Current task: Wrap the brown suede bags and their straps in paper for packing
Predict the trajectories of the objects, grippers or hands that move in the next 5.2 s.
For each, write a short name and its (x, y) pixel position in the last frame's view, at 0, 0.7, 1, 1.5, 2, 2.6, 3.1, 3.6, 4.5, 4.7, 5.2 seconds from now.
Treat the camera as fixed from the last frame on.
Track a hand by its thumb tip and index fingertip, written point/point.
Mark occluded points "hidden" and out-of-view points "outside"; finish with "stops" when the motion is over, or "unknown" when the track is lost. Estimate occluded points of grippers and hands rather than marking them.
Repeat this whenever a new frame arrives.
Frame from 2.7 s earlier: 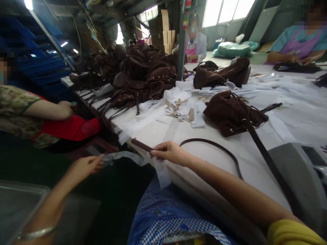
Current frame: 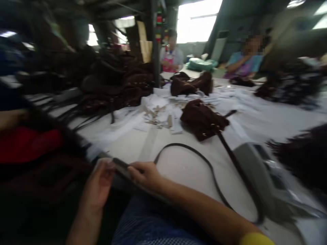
brown suede fringed bag: (202, 120) (202, 120) (202, 120) (202, 120) (202, 120) (202, 120) (202, 120) (202, 120) (197, 121) (196, 122) (193, 125)
long brown bag strap: (205, 161) (198, 159) (198, 158) (168, 180) (96, 189) (118, 196) (138, 188) (142, 186) (147, 166) (148, 167) (158, 157)
translucent white paper sleeve: (107, 163) (105, 172) (106, 179) (44, 201) (76, 195) (73, 233) (104, 200) (110, 196) (126, 174) (141, 170) (155, 159)
left hand: (110, 157)/(113, 154) (110, 170)/(112, 166) (113, 175)/(113, 171) (72, 189)/(77, 179) (75, 203)/(86, 185) (110, 195)/(114, 201) (104, 197)/(107, 199) (113, 190)/(114, 194) (131, 167)/(125, 175) (147, 162)/(143, 172) (160, 154)/(157, 163)
right hand: (125, 172)/(123, 178) (125, 176)/(128, 185) (125, 179)/(125, 181) (107, 187)/(95, 166) (109, 187)/(110, 195) (135, 193)/(117, 185) (149, 191)/(140, 181) (153, 188)/(141, 170) (167, 166)/(157, 154) (155, 171)/(142, 151) (166, 160)/(152, 143)

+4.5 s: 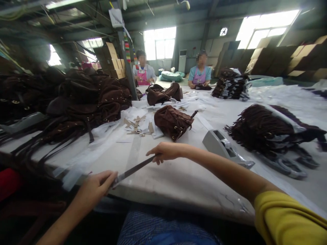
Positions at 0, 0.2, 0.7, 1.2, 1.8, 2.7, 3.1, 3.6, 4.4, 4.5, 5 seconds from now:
brown suede fringed bag: (173, 122) (171, 123) (169, 126) (168, 126) (168, 126) (170, 124) stops
long brown bag strap: (135, 169) (136, 168) (144, 157) (151, 150) (153, 149) (124, 172) (138, 149) (154, 143) (152, 147) (150, 148) (140, 152)
translucent white paper sleeve: (117, 181) (130, 173) (142, 160) (151, 152) (152, 150) (124, 172) (138, 149) (154, 143) (152, 147) (150, 148) (140, 152)
left hand: (121, 173)/(116, 183) (135, 163)/(133, 174) (145, 153)/(144, 163) (151, 147)/(150, 155) (156, 145)/(155, 149) (128, 152)/(131, 152) (120, 120)/(124, 121) unknown
right hand: (153, 163)/(144, 156) (143, 169)/(129, 155) (151, 157)/(136, 147) (155, 152)/(142, 140) (155, 153)/(147, 145) (142, 166)/(139, 157) (180, 197)/(172, 199) (188, 169)/(188, 174) (178, 170)/(181, 173) (177, 169)/(180, 172) (171, 172)/(174, 174)

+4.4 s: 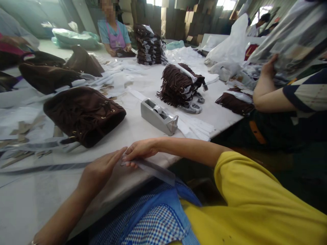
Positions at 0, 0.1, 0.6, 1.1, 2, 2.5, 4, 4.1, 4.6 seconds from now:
long brown bag strap: (56, 167) (54, 170) (26, 195) (6, 211) (30, 205) (22, 192) (18, 197) (18, 196) (15, 190)
translucent white paper sleeve: (56, 167) (54, 170) (26, 195) (6, 211) (30, 205) (22, 192) (18, 197) (18, 196) (15, 190)
left hand: (112, 163)/(125, 150) (110, 165)/(122, 151) (104, 179)/(104, 159) (103, 172)/(107, 162) (118, 185)/(125, 177) (120, 176)/(127, 168) (117, 174)/(124, 168) (116, 173)/(123, 166) (123, 168)/(125, 165)
right hand: (118, 165)/(125, 164) (116, 166)/(123, 164) (112, 173)/(118, 171) (138, 150)/(142, 151) (131, 145)/(123, 143) (124, 157)/(124, 163) (134, 157)/(133, 161) (133, 160)/(134, 164) (131, 164)/(129, 163)

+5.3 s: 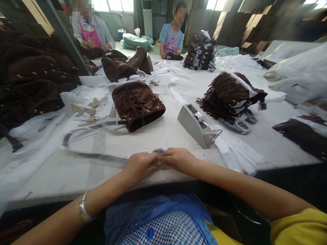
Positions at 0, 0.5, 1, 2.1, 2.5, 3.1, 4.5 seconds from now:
long brown bag strap: (84, 155) (82, 157) (84, 162) (112, 142) (108, 152) (109, 160) (165, 158)
translucent white paper sleeve: (84, 155) (82, 157) (84, 162) (112, 142) (108, 152) (109, 160) (165, 157)
left hand: (155, 166)/(155, 162) (157, 163)/(157, 160) (157, 162)/(159, 162) (159, 160)/(161, 160) (158, 163)/(163, 159) (157, 164)/(165, 155) (163, 168)/(168, 159)
right hand: (163, 166)/(160, 162) (165, 163)/(162, 160) (169, 163)/(167, 162) (175, 159)/(167, 157) (174, 162)/(169, 162) (173, 165)/(170, 165) (173, 167)/(169, 164)

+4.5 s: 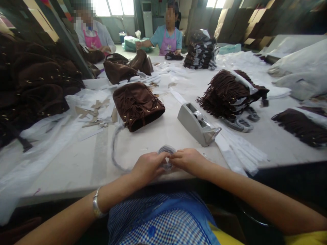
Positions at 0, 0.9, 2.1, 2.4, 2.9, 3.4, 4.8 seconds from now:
brown suede fringed bag: (138, 105) (138, 105) (138, 105) (137, 108) (135, 109) (135, 112) (139, 112)
long brown bag strap: (165, 157) (164, 156) (156, 154) (152, 153) (142, 162) (133, 161) (128, 153)
translucent white paper sleeve: (165, 155) (164, 155) (156, 153) (152, 152) (142, 162) (133, 160) (128, 153)
left hand: (162, 166)/(167, 157) (166, 169)/(163, 166) (152, 165)/(158, 162) (151, 166)/(154, 164) (133, 167)/(142, 168) (127, 165)/(133, 158) (123, 170)/(126, 160)
right hand: (173, 165)/(168, 162) (170, 169)/(168, 165) (164, 164)/(159, 163) (158, 164)/(156, 165) (148, 178)/(144, 175) (142, 175)/(136, 168) (81, 131)/(86, 134)

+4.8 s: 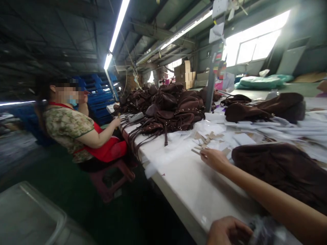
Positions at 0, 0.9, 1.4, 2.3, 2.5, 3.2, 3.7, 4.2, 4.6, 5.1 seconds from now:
long brown bag strap: (266, 231) (268, 242) (269, 243) (268, 243) outside (271, 240) (275, 240) (276, 240) (287, 243) (269, 237)
translucent white paper sleeve: (266, 231) (268, 239) (270, 239) (269, 241) (275, 244) (273, 237) (276, 237) (277, 238) (287, 241) (269, 235)
small cardboard strip: (198, 151) (250, 222) (247, 220) outside outside outside outside outside outside outside
left hand: outside/(249, 231) (267, 244)/(257, 228) outside/(251, 228) outside/(251, 229) outside/(258, 239) outside outside outside/(262, 244) outside outside/(250, 233)
right hand: (202, 154)/(202, 158) outside outside outside outside outside outside outside outside unknown

